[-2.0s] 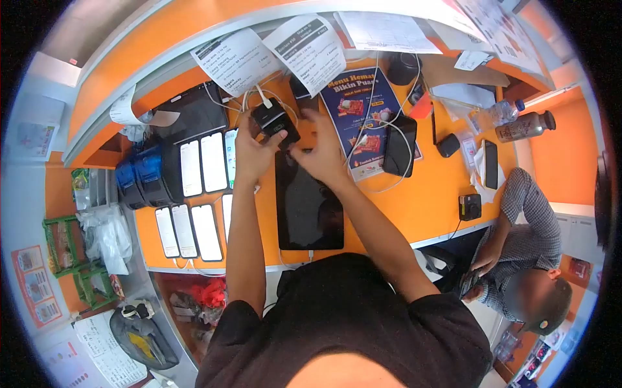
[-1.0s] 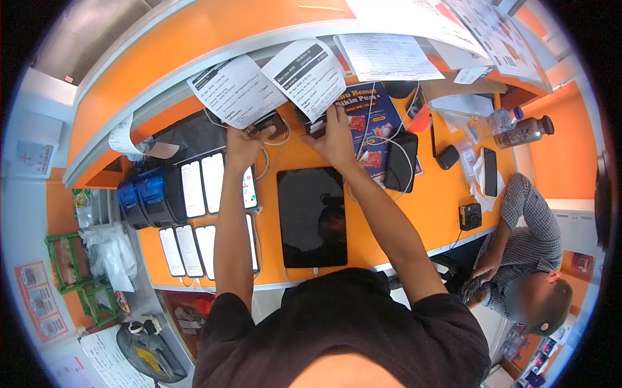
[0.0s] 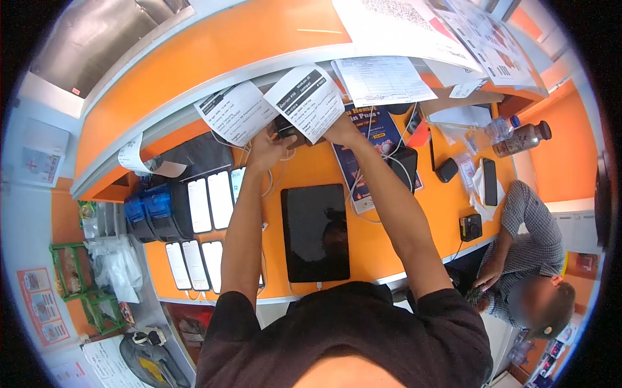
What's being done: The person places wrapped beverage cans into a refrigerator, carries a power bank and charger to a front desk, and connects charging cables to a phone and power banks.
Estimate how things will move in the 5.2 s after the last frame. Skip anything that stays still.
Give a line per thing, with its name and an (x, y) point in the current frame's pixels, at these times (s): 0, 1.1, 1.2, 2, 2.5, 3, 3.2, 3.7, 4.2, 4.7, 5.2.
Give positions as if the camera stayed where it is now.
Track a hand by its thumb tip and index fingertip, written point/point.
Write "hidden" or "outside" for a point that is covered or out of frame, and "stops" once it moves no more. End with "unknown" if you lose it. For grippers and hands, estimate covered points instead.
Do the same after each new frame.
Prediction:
white charging cable: (405, 177) (405, 177) (405, 177) (384, 147) (394, 189) (370, 220) (363, 238) (378, 223) (409, 206) (422, 198) (401, 214)
left hand: (294, 139)/(284, 117) (291, 135)/(282, 126) (289, 134)/(279, 125) (293, 147)/(284, 129) (367, 206)/(363, 193) (393, 233)/(390, 235) (395, 227)/(391, 228) (395, 224)/(394, 214) (396, 218)/(394, 216) stops
right hand: (306, 126)/(311, 110) (315, 117)/(317, 109) (316, 115)/(318, 112) (377, 144)/(383, 124) (398, 219)/(395, 210) (403, 229)/(403, 222) (417, 200)/(422, 191) (404, 165)/(413, 148) (403, 167)/(411, 148) (402, 172)/(407, 150) (396, 174)/(399, 151)

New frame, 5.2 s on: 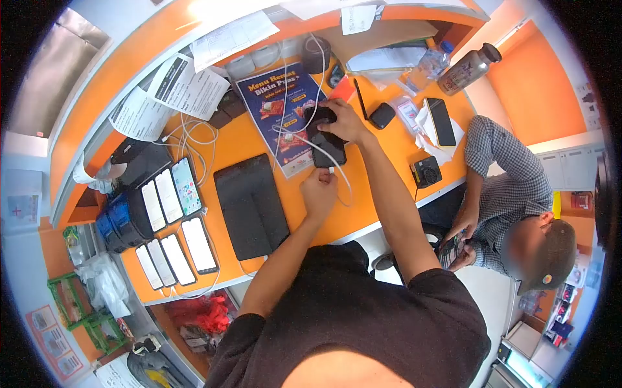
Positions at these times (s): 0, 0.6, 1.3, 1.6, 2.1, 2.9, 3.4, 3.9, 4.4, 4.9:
white charging cable: (340, 171) (336, 184) (335, 187) (336, 190) (342, 189) stops
black charger with cord: (426, 172) (426, 172) (426, 172) (426, 172) (424, 168) (344, 278) (322, 312) (320, 302) hidden hidden
left hand: (333, 175)/(330, 174) (332, 177)/(328, 178) (333, 175)/(328, 178) (333, 177)/(328, 177) (304, 223)/(303, 217) (308, 326)/(318, 309) (304, 307)/(317, 316) (320, 299)/(319, 298) (293, 229)/(291, 228) (284, 233)/(281, 235)
right hand: (321, 129)/(319, 106) (320, 130)/(320, 106) (319, 130)/(319, 107) (321, 131)/(324, 106) (414, 174)/(439, 156) (359, 281)/(347, 267) (316, 317)/(330, 304) (321, 312)/(332, 296) (305, 331)/(311, 322) (318, 325)/(323, 321)

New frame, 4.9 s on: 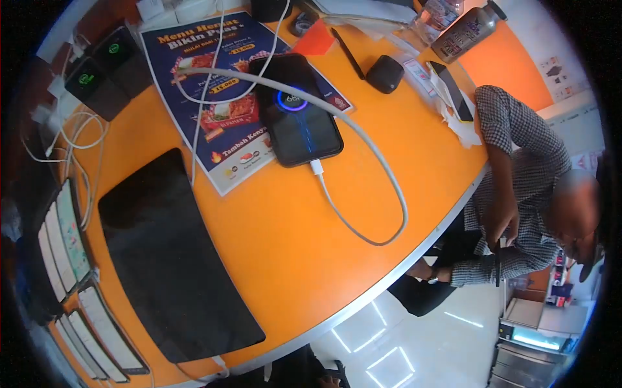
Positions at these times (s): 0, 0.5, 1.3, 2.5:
left hand: (243, 274)/(239, 276) (257, 272)/(244, 271) (278, 360)/(274, 346) (448, 357)/(446, 355)
right hand: (316, 380)/(319, 372) (312, 378)/(317, 370) (312, 387)/(316, 375) outside

